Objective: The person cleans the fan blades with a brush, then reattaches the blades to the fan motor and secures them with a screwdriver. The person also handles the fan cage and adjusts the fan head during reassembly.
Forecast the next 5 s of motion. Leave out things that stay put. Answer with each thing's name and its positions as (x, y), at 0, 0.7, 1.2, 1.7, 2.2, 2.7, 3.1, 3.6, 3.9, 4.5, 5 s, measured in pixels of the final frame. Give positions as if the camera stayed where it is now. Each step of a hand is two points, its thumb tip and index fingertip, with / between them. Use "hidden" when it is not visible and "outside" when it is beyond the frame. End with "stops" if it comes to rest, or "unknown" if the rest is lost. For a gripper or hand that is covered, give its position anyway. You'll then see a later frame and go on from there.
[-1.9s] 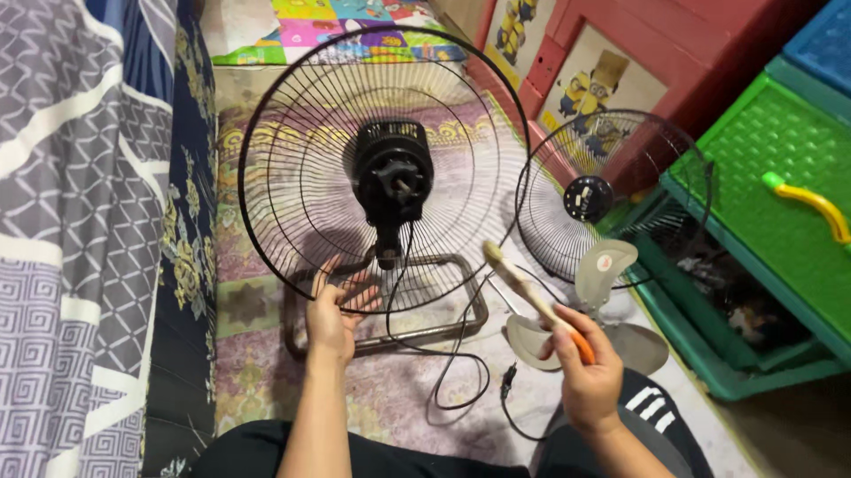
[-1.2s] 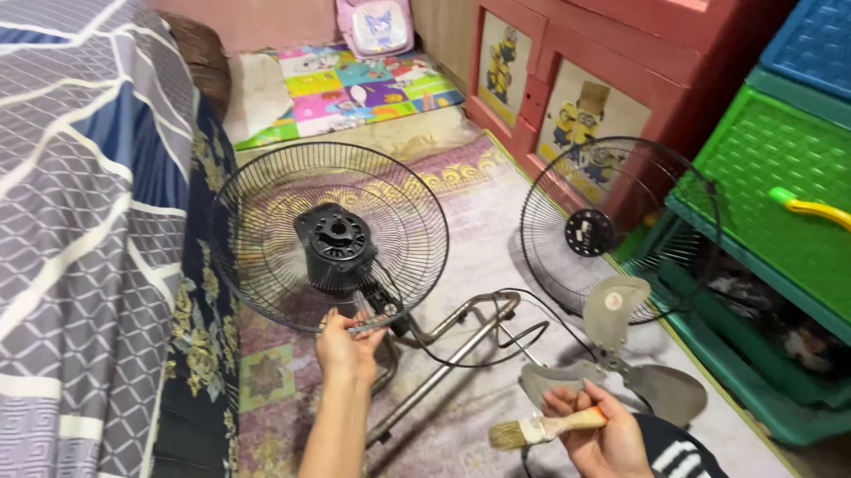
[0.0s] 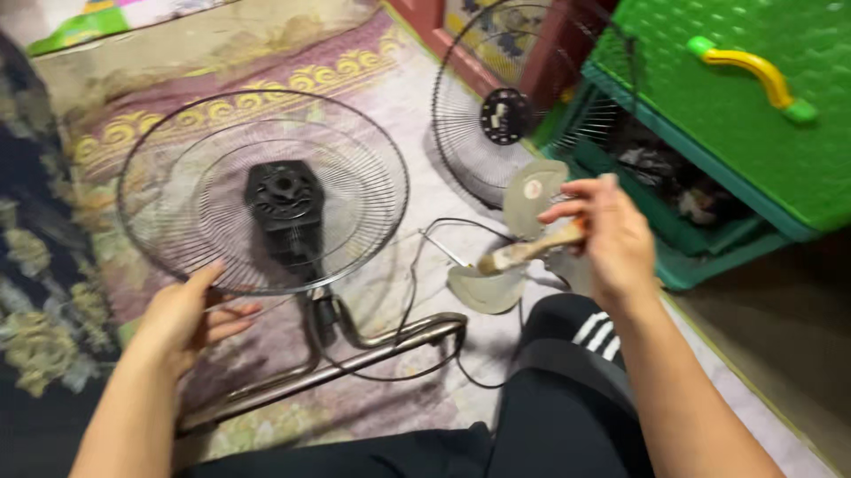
paintbrush with orange-tipped handle: (535, 248) (542, 340) (542, 340) (542, 340) (499, 318) (513, 299) (513, 215) (444, 397) (504, 329) (414, 381) (513, 340)
three-blade metal fan propeller: (535, 250) (535, 250) (546, 258) (507, 253) (310, 236) (310, 220) (309, 243) (422, 267) (443, 272) (459, 275) (440, 274)
left hand: (215, 260)/(236, 283) (320, 374)/(307, 353) (326, 375)/(316, 363) (412, 332)/(406, 308) (235, 325)/(262, 314) (193, 297)/(265, 282) (205, 314)/(275, 297) (321, 353)/(374, 358) (340, 339)/(383, 367) (352, 340)/(393, 356) (327, 340)/(364, 339)
right hand: (609, 188)/(569, 194) (565, 272)/(571, 265) (561, 258)/(563, 254) (528, 256)/(525, 245) (520, 313)/(522, 305) (521, 305)/(529, 292) (564, 256)/(548, 234) (575, 365)/(511, 347) (560, 312)/(535, 307) (469, 318)/(451, 336) (550, 276)/(529, 297)

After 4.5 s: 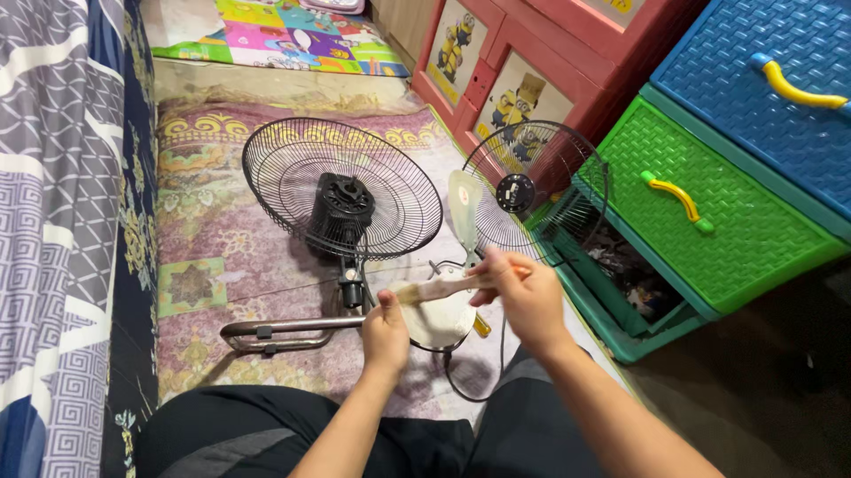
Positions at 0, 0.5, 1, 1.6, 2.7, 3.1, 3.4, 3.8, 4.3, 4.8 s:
paintbrush with orange-tipped handle: (455, 284) (520, 269) (497, 278) (518, 249) (539, 294) (555, 261) (528, 262) (513, 260) (513, 232) (484, 234)
three-blade metal fan propeller: (469, 267) (460, 256) (466, 254) (463, 255) (444, 296) (433, 288) (414, 273) (393, 271) (380, 273) (370, 274)
left hand: (387, 288)/(402, 323) (379, 275)/(391, 296) (378, 276)/(400, 301) (375, 275)/(396, 295) (439, 299)/(430, 308) (428, 294)/(419, 316) (409, 281)/(400, 302) (386, 275)/(382, 298) (376, 274)/(367, 298) (368, 276)/(359, 298)
right hand: (494, 255)/(476, 273) (545, 240)/(527, 260) (536, 247)/(517, 264) (559, 223)/(539, 240) (556, 237)/(550, 241) (598, 261)/(584, 266) (575, 257)/(551, 264) (568, 247)/(540, 262) (555, 224)/(533, 234) (507, 234)/(507, 230)

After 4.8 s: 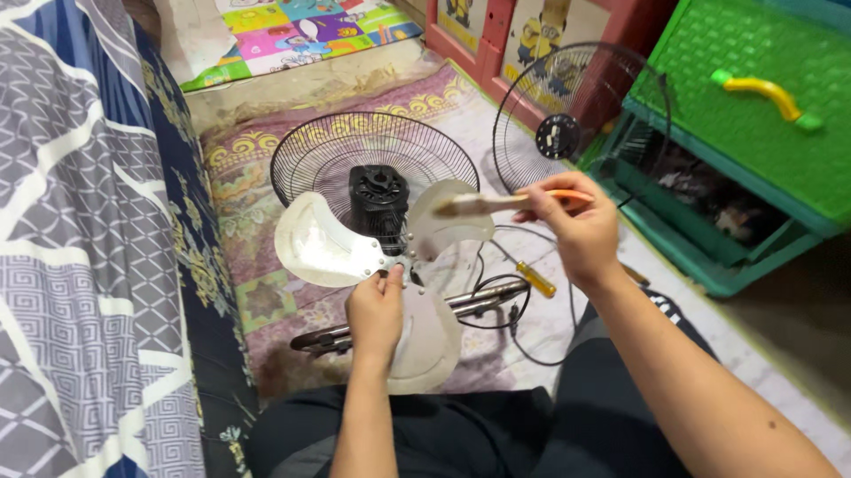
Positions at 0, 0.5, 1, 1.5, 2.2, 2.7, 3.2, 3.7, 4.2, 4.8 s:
paintbrush with orange-tipped handle: (508, 203) (485, 212) (511, 199) (509, 202) (528, 201) (514, 237) (494, 227) (478, 215) (512, 199) (506, 206)
three-blade metal fan propeller: (402, 263) (406, 263) (403, 268) (401, 268) (403, 267) (397, 269) (408, 269) (396, 273) (387, 274) (400, 262)
right hand: (536, 196)/(535, 192) (510, 212)/(508, 205) (528, 197)/(528, 195) (531, 198)/(531, 198) (539, 199)/(540, 197) (542, 224)/(543, 222) (514, 220)/(515, 216) (489, 209)/(489, 207) (519, 198)/(521, 198) (519, 198)/(518, 199)

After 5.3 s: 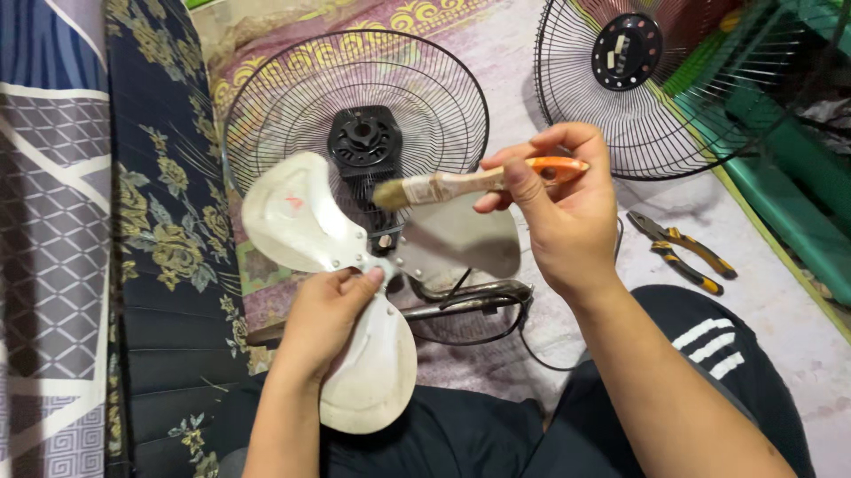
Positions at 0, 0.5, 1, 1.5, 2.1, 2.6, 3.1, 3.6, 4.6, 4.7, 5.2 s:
paintbrush with orange-tipped handle: (476, 183) (451, 196) (419, 209) (413, 185) (428, 196) (585, 221) (516, 238) (495, 271) (465, 234) (453, 220) (446, 260)
three-blade metal fan propeller: (382, 270) (406, 298) (408, 302) (407, 312) (406, 320) (367, 271) (306, 176) (322, 231) (365, 249) (364, 249) (351, 241)
left hand: (377, 275)/(382, 283) (402, 302)/(386, 326) (405, 311)/(374, 333) (406, 322)/(386, 338) (407, 332)/(383, 340) (352, 284)/(342, 289) (303, 192)/(309, 186) (307, 237)/(324, 215) (328, 248)/(348, 221) (326, 246)/(343, 218) (315, 242)/(336, 213)
right hand: (516, 165)/(539, 138) (470, 207)/(471, 193) (453, 190)/(450, 173) (444, 176)/(443, 164) (475, 166)/(482, 140) (546, 186)/(536, 170) (415, 292)/(398, 284) (426, 452)/(377, 312) (500, 235)/(477, 220) (511, 241)/(481, 219) (501, 230)/(477, 236)

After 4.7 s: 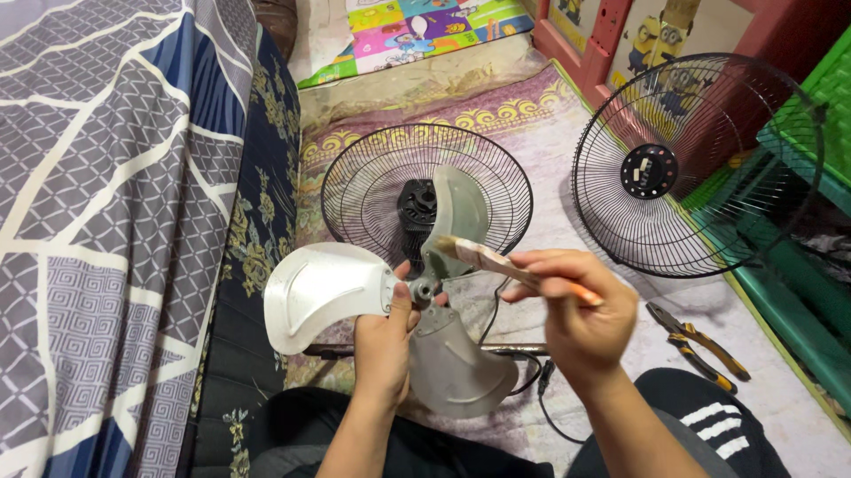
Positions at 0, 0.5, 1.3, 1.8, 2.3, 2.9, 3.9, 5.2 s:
paintbrush with orange-tipped handle: (513, 270) (502, 299) (481, 324) (517, 274) (512, 288) (524, 276) (576, 257) (555, 262)
three-blade metal fan propeller: (424, 291) (416, 282) (425, 296) (402, 312) (396, 322) (413, 338) (417, 354) (387, 312)
left hand: (398, 282)/(409, 265) (391, 277)/(405, 259) (369, 303)/(412, 279) (403, 313)/(396, 291) (395, 319)/(394, 300) (414, 339)/(411, 317) (423, 356)/(421, 329) (378, 310)/(380, 294)
right hand: (558, 287)/(532, 274) (550, 280)/(526, 287) (505, 304)/(487, 309) (586, 263)/(556, 267) (568, 270)/(545, 276) (598, 257)/(568, 263) (621, 249)/(596, 248) (596, 242)/(584, 249)

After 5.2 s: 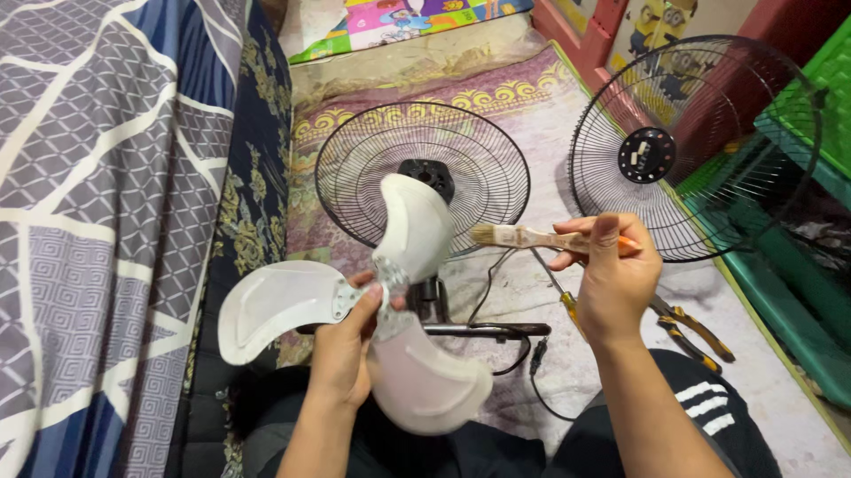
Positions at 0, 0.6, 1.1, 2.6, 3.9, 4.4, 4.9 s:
paintbrush with orange-tipped handle: (553, 240) (474, 294) (526, 283) (449, 288) (478, 313) (504, 279) (511, 277)
three-blade metal fan propeller: (382, 292) (376, 271) (346, 265) (341, 262) (329, 270) (312, 274) (309, 272)
left hand: (373, 290)/(374, 274) (335, 274)/(363, 252) (299, 273)/(333, 250) (310, 265)/(320, 243) (320, 280)/(303, 253) (300, 283)/(289, 262) (289, 279)/(290, 254)
right hand: (595, 220)/(583, 227) (500, 281)/(488, 291) (545, 253)/(533, 268) (487, 269)/(474, 272) (499, 281)/(488, 297) (522, 252)/(511, 264) (533, 248)/(522, 263)

